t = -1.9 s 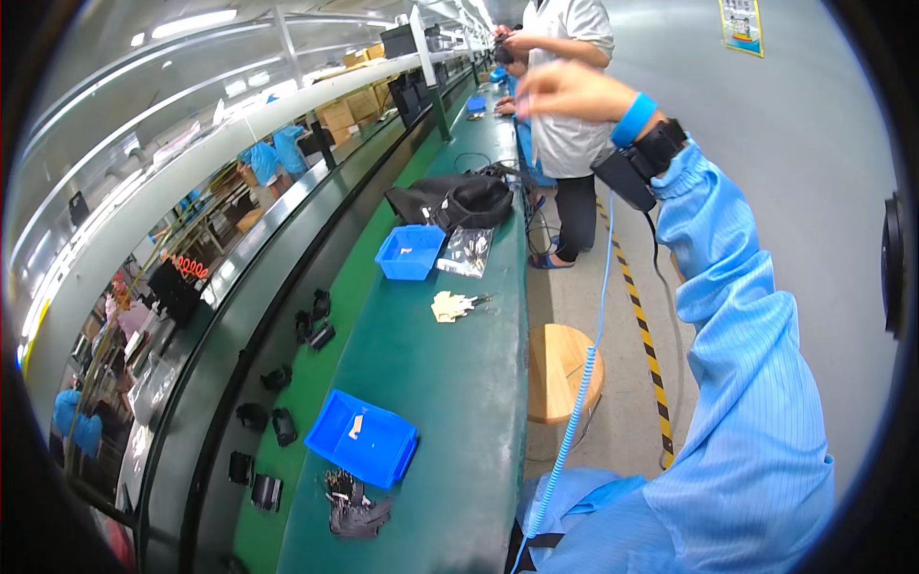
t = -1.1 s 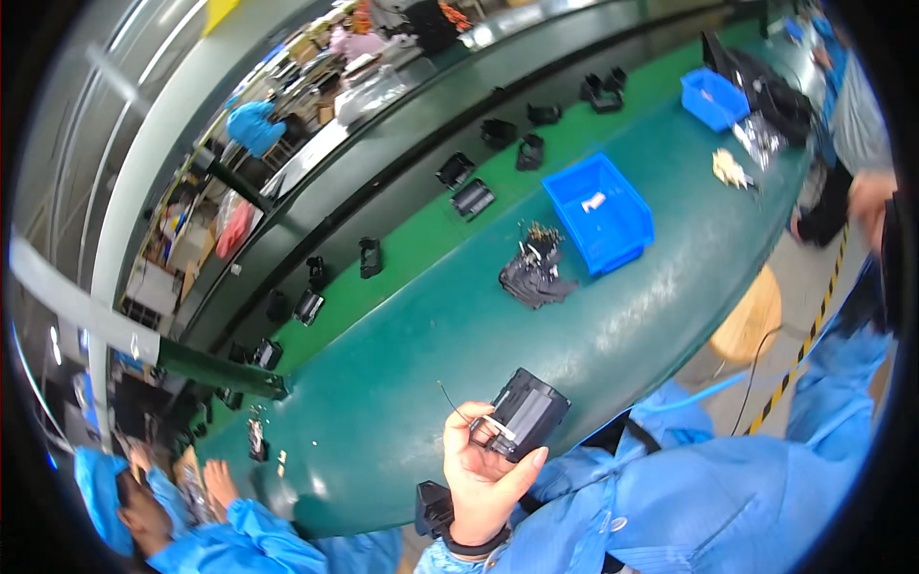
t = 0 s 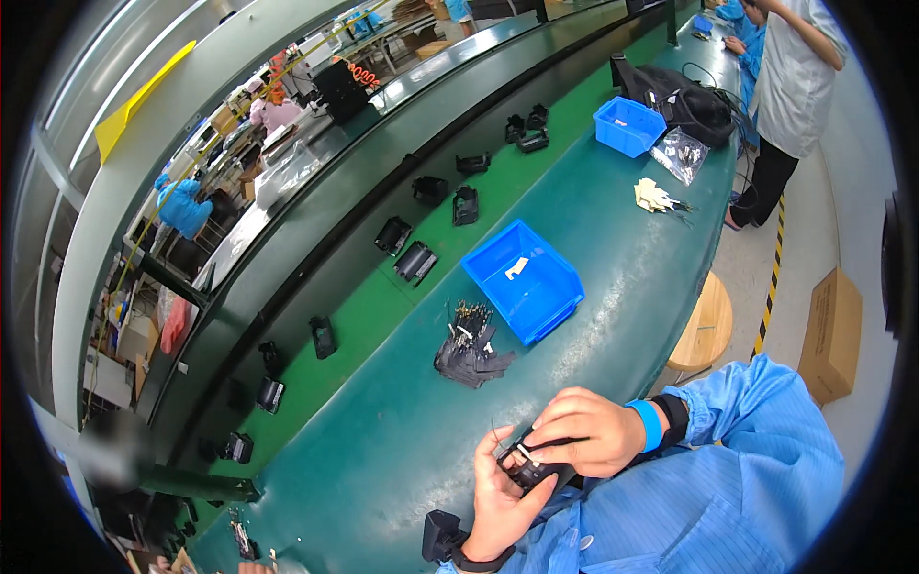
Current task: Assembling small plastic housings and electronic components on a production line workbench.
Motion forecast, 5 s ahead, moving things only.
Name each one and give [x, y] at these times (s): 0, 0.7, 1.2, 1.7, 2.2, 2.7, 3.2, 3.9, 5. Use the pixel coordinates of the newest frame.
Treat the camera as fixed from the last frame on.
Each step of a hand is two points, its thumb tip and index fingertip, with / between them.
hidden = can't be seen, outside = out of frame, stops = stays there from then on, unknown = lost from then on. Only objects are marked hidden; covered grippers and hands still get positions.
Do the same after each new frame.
black plastic housing with antenna: [534, 462] [486, 446] [375, 446] [394, 474] [428, 463] hidden hidden hidden [404, 464]
black flexible antenna strip with wire: hidden hidden hidden [485, 337] hidden hidden hidden hidden [531, 379]
left hand: [558, 484]/[509, 432] [509, 483]/[440, 426] [362, 460]/[331, 437] [387, 483]/[349, 461] [426, 500]/[372, 444] [459, 493]/[420, 427] [472, 448]/[439, 401] [458, 495]/[439, 435] [511, 450]/[477, 430]
right hand: [567, 455]/[537, 454] [496, 382]/[495, 373] [500, 383]/[501, 378] [502, 354]/[502, 345] [523, 362]/[526, 358] [509, 386]/[506, 382] [542, 386]/[539, 391] [553, 383]/[547, 382] [547, 385]/[541, 383]

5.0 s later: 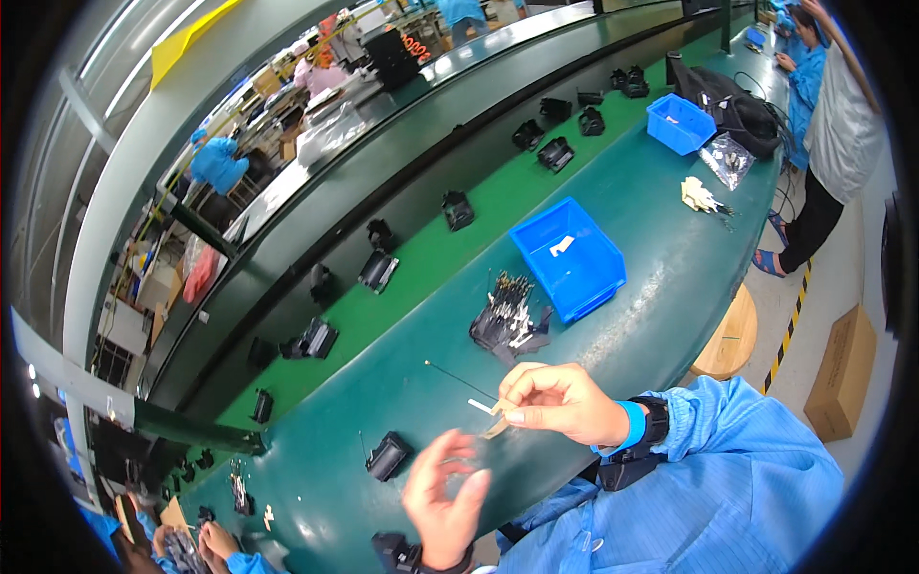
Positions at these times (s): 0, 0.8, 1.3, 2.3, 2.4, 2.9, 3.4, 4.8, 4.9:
black plastic housing: [261, 406] [261, 406] [261, 406] [261, 406] [261, 406] [261, 406] [261, 406] [285, 390] [286, 387]
black flexible antenna strip with wire: [497, 419] [507, 444] [526, 442] [500, 429] [489, 437] [478, 463] [445, 468] [417, 426] [420, 429]
cream adhesive backing paper: [498, 426] [511, 443] [499, 401] [477, 321] stops
left hand: [470, 476]/[443, 451] [512, 463]/[523, 446] [525, 466]/[534, 455] [501, 470]/[478, 454] [497, 476]/[481, 466] [467, 480]/[468, 474] [440, 485]/[438, 479] [304, 399]/[293, 388] [301, 392]/[296, 387]
right hand: [511, 428]/[506, 424] [527, 454]/[506, 439] [533, 406]/[524, 405] [514, 449]/[511, 437] [511, 457]/[505, 448] [491, 482]/[482, 452] [455, 491]/[444, 468] [422, 428]/[423, 424] [421, 428]/[424, 424]

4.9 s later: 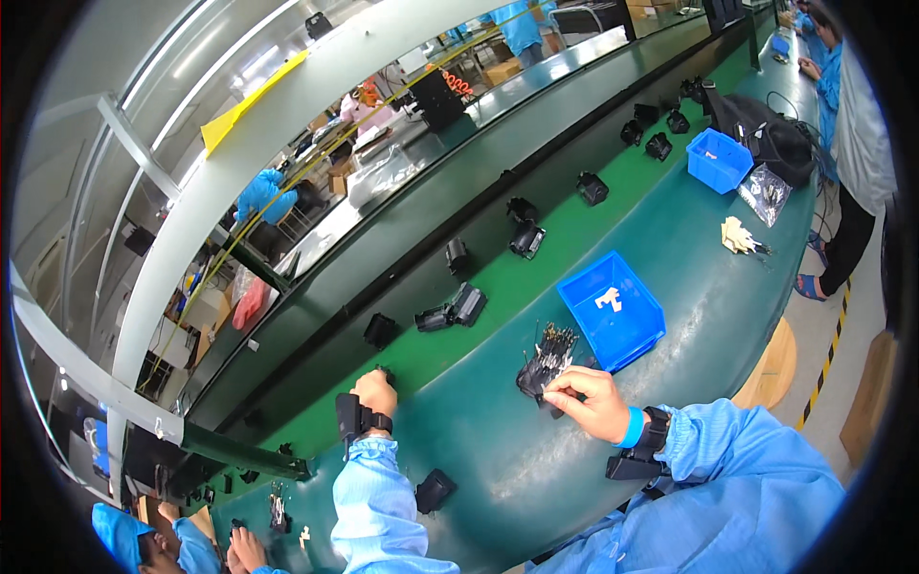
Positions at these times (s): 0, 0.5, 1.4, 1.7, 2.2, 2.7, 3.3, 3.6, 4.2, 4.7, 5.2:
black plastic housing: [385, 376] [487, 457] [516, 478] [510, 461] [511, 455] stops
black flexible antenna strip with wire: [549, 403] [549, 438] [550, 474] [523, 482] [513, 485] [508, 483] stops
left hand: [388, 390]/[382, 385] [483, 489]/[481, 470] [539, 519]/[488, 464] [533, 503]/[487, 467] [539, 501]/[490, 466] [535, 504]/[482, 467] [527, 504]/[479, 474] [527, 505]/[478, 474] [514, 511]/[474, 477] [507, 504]/[476, 477] [506, 499]/[477, 477]
right hand: [550, 402]/[553, 399] [556, 429]/[545, 430] [556, 469]/[550, 469] [534, 483]/[531, 476] [526, 487]/[523, 485] [520, 486]/[520, 485] stops

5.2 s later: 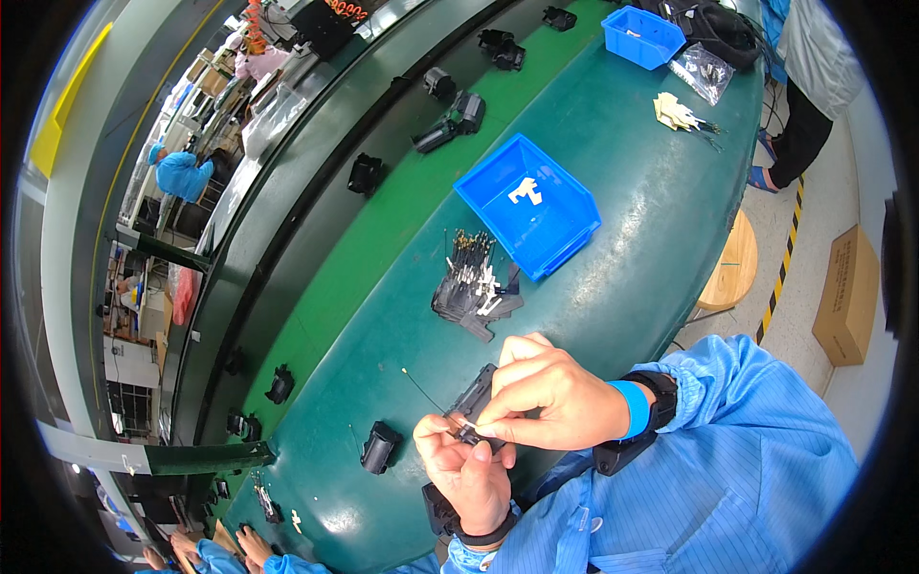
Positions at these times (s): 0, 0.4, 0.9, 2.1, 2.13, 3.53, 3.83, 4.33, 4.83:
black plastic housing: [477, 403] [478, 403] [480, 397] [490, 407] stops
black flexible antenna strip with wire: [475, 435] [476, 434] [478, 429] [496, 426] stops
right hand: [491, 436]/[487, 432] [494, 433]/[490, 429] [495, 430]/[492, 426] [507, 406]/[478, 363] [507, 406]/[478, 365] [513, 411]/[477, 380] [513, 413]/[480, 382] [512, 410]/[479, 379] [514, 405]/[476, 372]

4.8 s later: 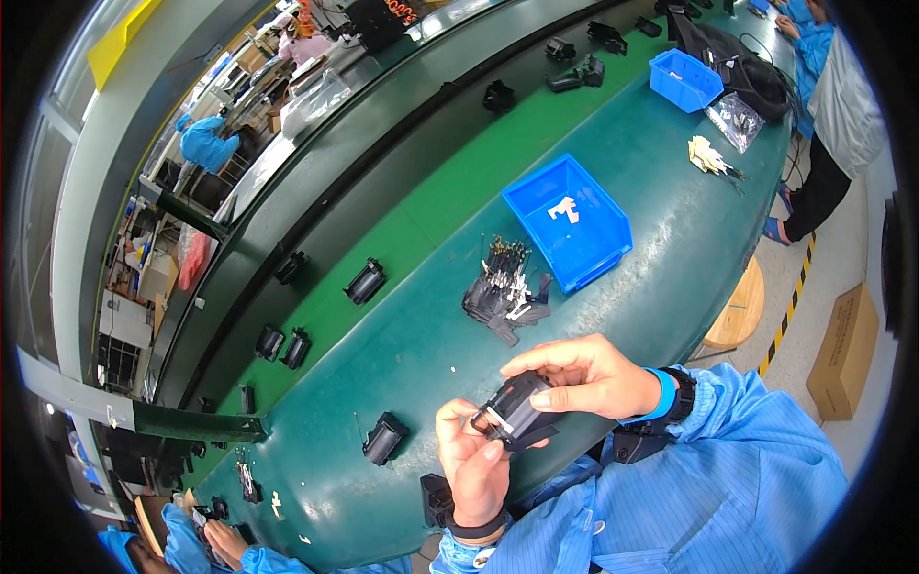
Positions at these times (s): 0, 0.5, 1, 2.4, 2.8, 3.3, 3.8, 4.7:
black plastic housing: [517, 409] [515, 403] [491, 392] [489, 383] [479, 381] [477, 372] [481, 372] [507, 379]
black flexible antenna strip with wire: [524, 428] [521, 422] [495, 417] [507, 409] hidden hidden hidden [513, 408]
left hand: [493, 445]/[470, 408] [512, 439]/[458, 385] [508, 431]/[452, 386] [522, 426]/[452, 402] [503, 420]/[449, 400] [504, 417]/[448, 399] [510, 419]/[450, 400] [531, 427]/[468, 386]
right hand: [540, 407]/[506, 372] [531, 392]/[500, 364] [526, 423]/[522, 390] [534, 423]/[537, 410] [532, 420]/[535, 409] [526, 424]/[529, 412] [521, 425]/[523, 412] [564, 402]/[555, 363]

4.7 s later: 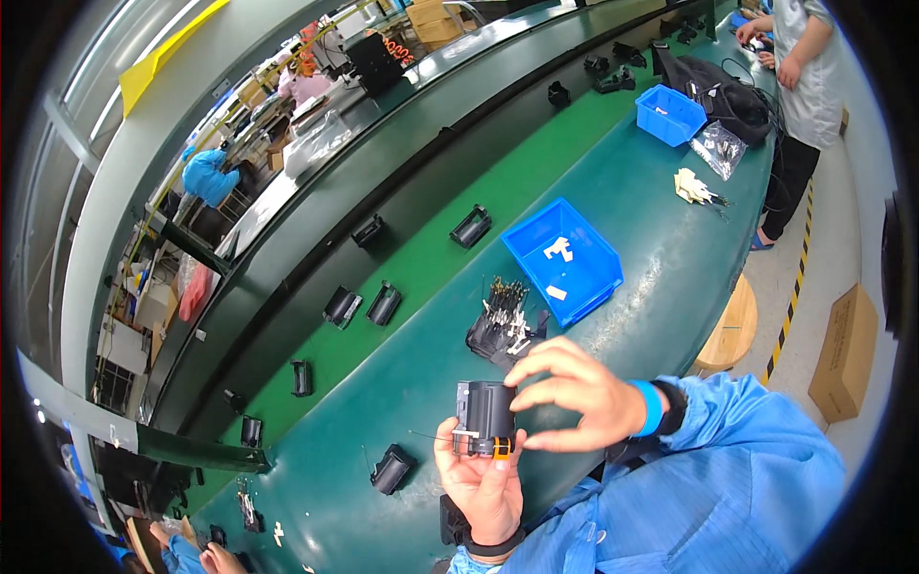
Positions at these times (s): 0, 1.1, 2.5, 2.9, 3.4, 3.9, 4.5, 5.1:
black plastic housing with antenna: [392, 469] [392, 469] [392, 469] [398, 469] [646, 396] [774, 315] [757, 310] [723, 238]
black plastic housing: [485, 418] [497, 424] [507, 403] [470, 418] [622, 323] [669, 261] [649, 253] [694, 239]
black flexible antenna strip with wire: [491, 443] [501, 444] [510, 418] [469, 423] hidden hidden hidden [685, 253]
left hand: [507, 460]/[452, 423] [523, 465]/[465, 432] [442, 469]/[370, 446] [414, 473]/[375, 471] [600, 415]/[521, 359] [676, 370]/[624, 284] [644, 331]/[629, 283] [597, 248]/[573, 195]
right hand: [536, 438]/[525, 404] [523, 439]/[527, 428] [519, 380]/[499, 370] [495, 393]/[472, 402] [654, 300]/[595, 296] [696, 242]/[663, 247] [679, 232]/[651, 242] [731, 229]/[696, 204]

